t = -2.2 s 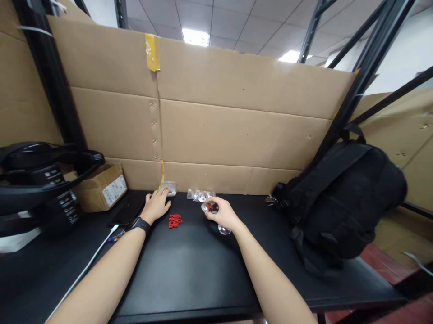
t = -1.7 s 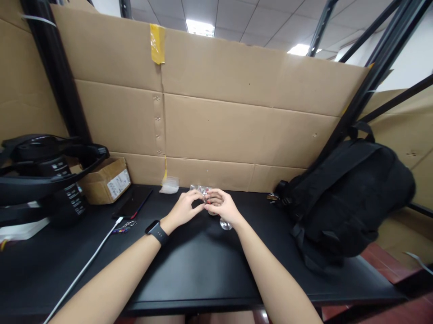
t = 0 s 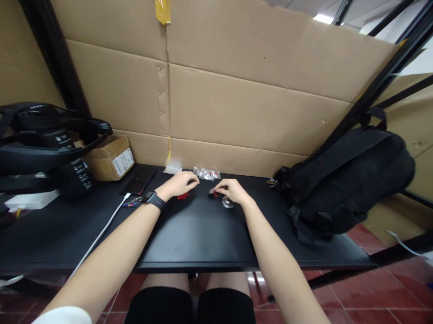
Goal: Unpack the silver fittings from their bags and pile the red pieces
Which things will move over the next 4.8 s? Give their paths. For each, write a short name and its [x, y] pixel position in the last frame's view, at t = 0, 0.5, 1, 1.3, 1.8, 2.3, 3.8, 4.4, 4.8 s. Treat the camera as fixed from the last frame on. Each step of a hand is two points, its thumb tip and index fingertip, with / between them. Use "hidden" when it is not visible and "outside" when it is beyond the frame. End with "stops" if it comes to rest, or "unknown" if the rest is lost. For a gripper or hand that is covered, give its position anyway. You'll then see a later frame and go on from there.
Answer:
clear plastic bag: [208, 175] [208, 175] [208, 175] [208, 175] [208, 175] [211, 183] [218, 176] [212, 181] [176, 163]
round silver fitting: [214, 191] [211, 191] [228, 199] stops
small red plastic piece: [215, 194] [211, 195] [183, 190] hidden hidden hidden hidden hidden hidden
left hand: [198, 184]/[200, 185] [208, 194]/[208, 193] [183, 191]/[184, 190] [181, 194]/[184, 188] [183, 184]/[183, 184] [186, 185]/[186, 186] [206, 184]/[217, 177] [205, 188]/[210, 192] [176, 174]/[181, 173]
right hand: [215, 191]/[213, 192] [212, 194]/[211, 193] [225, 196]/[223, 194] [218, 190]/[217, 185] [211, 190]/[209, 183] [213, 192]/[211, 184] [228, 169]/[225, 168] [217, 177]/[219, 170] [226, 175]/[225, 171]

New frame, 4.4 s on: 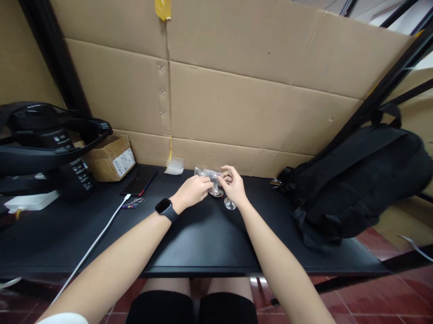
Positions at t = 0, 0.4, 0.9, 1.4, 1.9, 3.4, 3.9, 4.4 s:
clear plastic bag: [214, 181] [177, 163] stops
round silver fitting: [216, 192] [216, 192] [216, 192] [216, 192] [216, 190] [219, 182] [230, 202] [230, 204]
small red plastic piece: hidden [217, 191] [217, 191] [217, 191] hidden [194, 185] [185, 192] hidden
left hand: [207, 189]/[211, 192] [177, 174]/[182, 172] [177, 176]/[181, 172] [177, 177]/[180, 173] [178, 178]/[179, 174] [191, 185]/[191, 186] [182, 197]/[180, 194] [201, 191]/[202, 191]
right hand: [219, 177]/[221, 170] [228, 175]/[227, 171] [227, 177]/[224, 177] [223, 182]/[220, 181] [215, 199]/[214, 186] [219, 192]/[219, 177] [232, 211]/[227, 196] [220, 194]/[219, 194]

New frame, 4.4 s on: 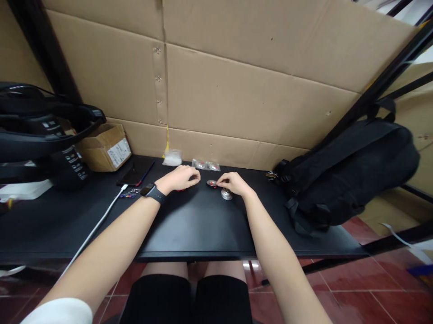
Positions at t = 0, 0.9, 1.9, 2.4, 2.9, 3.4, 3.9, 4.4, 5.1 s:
clear plastic bag: [212, 166] [212, 166] [212, 166] [212, 166] [212, 166] [212, 166] [212, 166] [219, 172] [215, 182]
round silver fitting: [212, 183] [207, 186] [206, 178] [230, 184] [228, 193] stops
small red plastic piece: [214, 184] [209, 189] [208, 182] [185, 173] [184, 182] [182, 183] hidden hidden hidden
left hand: [198, 181]/[199, 182] [205, 185]/[205, 186] [204, 172]/[204, 174] [180, 170]/[179, 175] [181, 181]/[179, 183] [180, 185]/[178, 184] [184, 181]/[183, 181] [185, 181]/[185, 180] [207, 199]/[212, 190]
right hand: [217, 185]/[216, 185] [209, 185]/[208, 185] [208, 184]/[208, 183] [224, 177]/[229, 185] [223, 187]/[232, 192] [224, 190]/[225, 189] [221, 178]/[220, 176] [222, 177]/[221, 170] [219, 172]/[216, 174]

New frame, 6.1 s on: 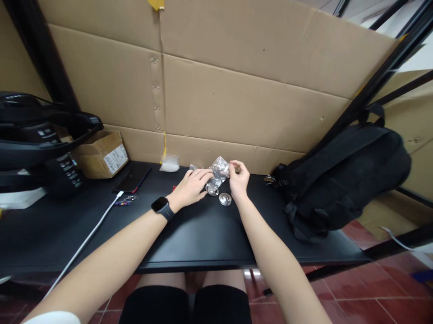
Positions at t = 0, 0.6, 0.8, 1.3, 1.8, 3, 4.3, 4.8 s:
clear plastic bag: [219, 170] [210, 171] [195, 167] [173, 163] stops
round silver fitting: [212, 188] [212, 188] [212, 188] [212, 188] [211, 191] [208, 180] [225, 198] [224, 200]
small red plastic piece: hidden hidden [211, 192] [211, 192] hidden [210, 181] [181, 190] hidden
left hand: [206, 190]/[214, 179] [206, 182]/[210, 183] [191, 174]/[195, 178] [172, 174]/[175, 173] [172, 174]/[175, 172] [179, 171]/[182, 168] [177, 188]/[178, 189] [187, 184]/[192, 185]
right hand: [231, 164]/[230, 164] [214, 173]/[219, 164] [217, 173]/[220, 165] [214, 181]/[212, 174] [209, 198]/[207, 192] [208, 189]/[211, 177] [225, 205]/[222, 196] [215, 190]/[219, 191]

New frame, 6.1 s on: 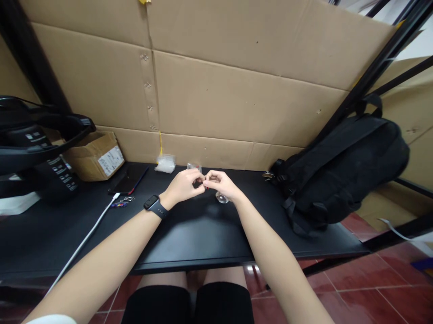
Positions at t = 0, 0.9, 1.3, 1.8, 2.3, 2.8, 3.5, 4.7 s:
clear plastic bag: [194, 167] [194, 167] [194, 167] [194, 167] [194, 167] [194, 167] [194, 167] [219, 176]
round silver fitting: [204, 181] [221, 194] [222, 196] stops
small red plastic piece: hidden [183, 177] [180, 174] [178, 185] [178, 188] hidden hidden hidden
left hand: [203, 185]/[202, 185] [176, 182]/[178, 181] [176, 179]/[177, 178] [177, 187]/[177, 186] [176, 190]/[176, 188] [179, 181]/[177, 184] [175, 182]/[176, 184] [177, 184]/[177, 185]
right hand: [203, 183]/[208, 183] [221, 201]/[218, 192] [224, 204]/[219, 194] [218, 194]/[217, 189] [217, 193]/[215, 189] [199, 188]/[200, 182] [200, 183]/[196, 176] [222, 173]/[221, 174]

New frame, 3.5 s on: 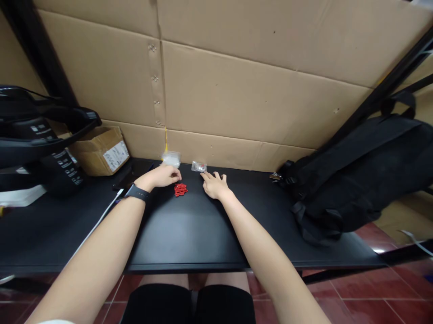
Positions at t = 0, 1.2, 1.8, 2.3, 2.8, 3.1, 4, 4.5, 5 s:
clear plastic bag: [199, 167] [226, 176] [221, 180] [215, 184] [220, 179] [219, 169] [212, 169] [176, 152] [170, 159]
left hand: [179, 180]/[181, 182] [182, 182]/[181, 182] [181, 181]/[182, 182] [181, 179]/[183, 182] [182, 179]/[184, 182] [187, 177]/[190, 175] [209, 186]/[211, 174] [180, 162]/[184, 162] [177, 173]/[176, 169]
right hand: [205, 182]/[201, 174] [228, 173]/[227, 173] [223, 171]/[227, 170] [217, 173]/[221, 172] [225, 165]/[228, 165] [232, 160]/[235, 160] [214, 177]/[219, 165] [215, 176]/[217, 168] [213, 186]/[212, 178]

